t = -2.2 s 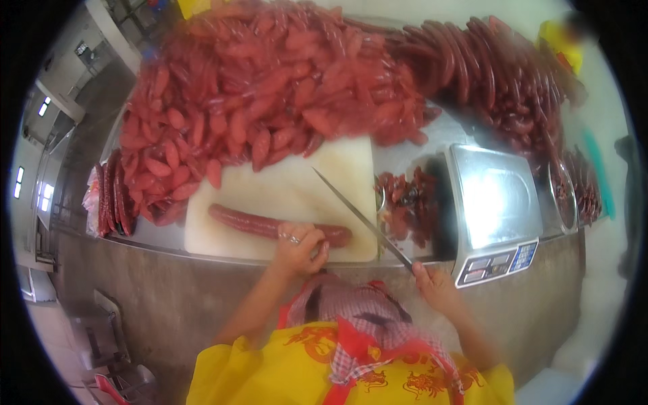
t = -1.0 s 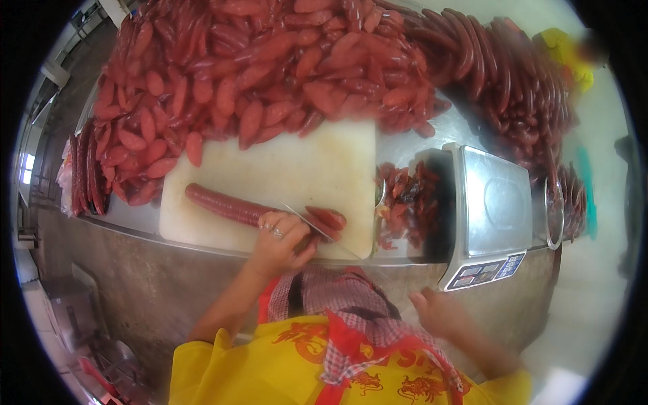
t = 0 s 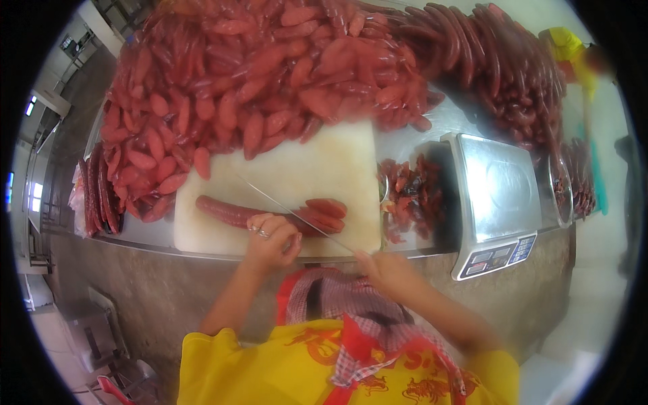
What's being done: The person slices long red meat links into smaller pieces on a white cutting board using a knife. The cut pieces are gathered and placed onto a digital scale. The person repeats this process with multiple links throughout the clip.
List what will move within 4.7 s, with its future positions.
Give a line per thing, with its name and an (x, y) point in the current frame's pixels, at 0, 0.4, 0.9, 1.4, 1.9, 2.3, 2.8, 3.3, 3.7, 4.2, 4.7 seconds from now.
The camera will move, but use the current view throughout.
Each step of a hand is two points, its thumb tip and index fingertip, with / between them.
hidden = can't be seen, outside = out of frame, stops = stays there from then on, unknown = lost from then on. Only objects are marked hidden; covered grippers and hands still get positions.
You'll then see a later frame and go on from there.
long kitchen knife: (319, 231) (330, 246) (347, 265) (288, 223) (339, 239) (365, 263) (319, 231) (296, 215) (336, 258) (304, 229) (279, 209)
long red sausage: (253, 218) (246, 217) (240, 217) (248, 217) (279, 220) (281, 217) (279, 216) (270, 211) (263, 211) stops
left hand: (295, 238)/(296, 232) (291, 242)/(292, 235) (275, 238)/(277, 234) (263, 234)/(251, 214) (298, 240)/(294, 227) (296, 238)/(301, 233) (288, 235)/(289, 231) (288, 230)/(287, 226) (280, 228)/(277, 222) (272, 223)/(269, 216) (271, 222)/(263, 211)
right hand: (357, 263)/(371, 266) (368, 278)/(384, 280) (406, 297)/(424, 305) (326, 239)/(350, 257) (392, 268)/(405, 279) (419, 294)/(436, 306) (373, 272)/(389, 281) (331, 248)/(349, 257) (388, 296)/(405, 305) (348, 273)/(358, 272) (315, 246)/(333, 253)

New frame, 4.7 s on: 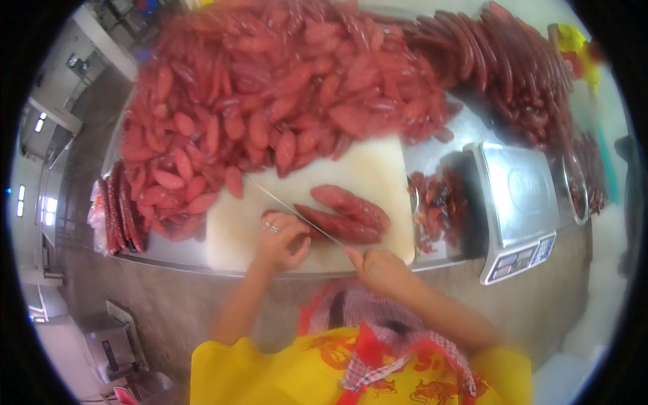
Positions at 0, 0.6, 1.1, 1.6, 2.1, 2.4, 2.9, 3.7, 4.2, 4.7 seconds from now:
long kitchen knife: (314, 226) (345, 229) (354, 249) (357, 242) (364, 261) (370, 272) (328, 239) (332, 249) (312, 240) (427, 239)
long red sausage: (299, 225) (309, 233) (315, 238) (314, 239) (310, 237) (311, 237) (305, 236) (298, 235) (304, 229) (340, 207)
left hand: (307, 239)/(300, 228) (321, 239)/(305, 229) (312, 244)/(312, 238) (310, 245)/(311, 240) (318, 250)/(315, 241) (318, 248)/(316, 241) (307, 247)/(306, 240) (300, 246)/(296, 238) (299, 243)/(296, 239) (311, 202)/(298, 190)
right hand: (352, 260)/(367, 266) (392, 252)/(408, 267) (387, 264)/(399, 281) (387, 262)/(392, 266) (420, 290)/(429, 297) (426, 309)/(439, 315) (372, 268)/(381, 272) (381, 281)/(387, 279) (347, 265)/(351, 258) (450, 259)/(442, 295)

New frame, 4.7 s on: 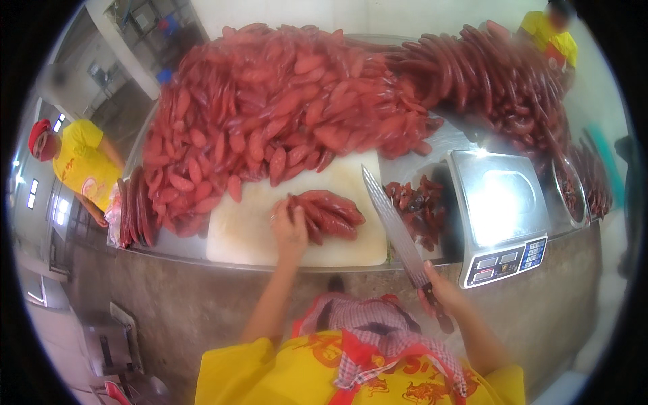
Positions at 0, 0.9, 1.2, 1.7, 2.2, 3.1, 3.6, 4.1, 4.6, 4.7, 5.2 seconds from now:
long kitchen knife: (403, 243) (355, 102) (428, 139) (493, 206) (494, 215) (510, 188) (513, 170) (526, 193) (538, 214) (538, 207) (541, 177)
long red sausage: hidden hidden hidden hidden hidden hidden (423, 57) (431, 62) (432, 53) (423, 28) (441, 82)
left hand: (298, 208)/(288, 198) (327, 63)/(302, 48) (350, 53)/(332, 40) (392, 183)/(388, 173) (405, 227)/(398, 211) (345, 195)/(351, 177) (337, 98)/(334, 89) (432, 66)/(422, 62) (421, 57)/(414, 53) (398, 47)/(392, 47) (405, 124)/(395, 111)
right hand: (425, 261)/(420, 299) (378, 119)/(379, 164) (446, 166)/(431, 209) (506, 218)/(474, 248) (512, 223)/(483, 255) (523, 216)/(492, 243) (524, 216)/(494, 243) (529, 237)/(499, 254) (531, 260)/(500, 271) (531, 256)/(500, 268) (534, 239)/(496, 250)

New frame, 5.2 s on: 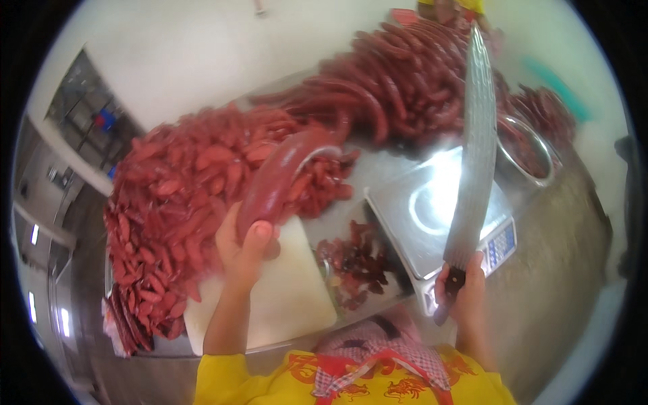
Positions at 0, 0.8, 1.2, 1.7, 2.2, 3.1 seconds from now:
long kitchen knife: (474, 177) (557, 262) (555, 262) (547, 220) (430, 192) (321, 273)
long red sausage: (283, 167) (463, 214) (463, 214) (420, 207) (244, 312) (272, 301)
left hand: (269, 225)/(268, 202) (465, 174)/(462, 161) (469, 190)/(465, 177) (451, 213)/(445, 192) (207, 303)/(212, 302) (304, 302)/(287, 278)
right hand: (484, 250)/(444, 277) (543, 314)/(502, 323) (544, 315)/(499, 324) (534, 284)/(493, 298) (453, 269)/(417, 300) (360, 313)/(366, 335)

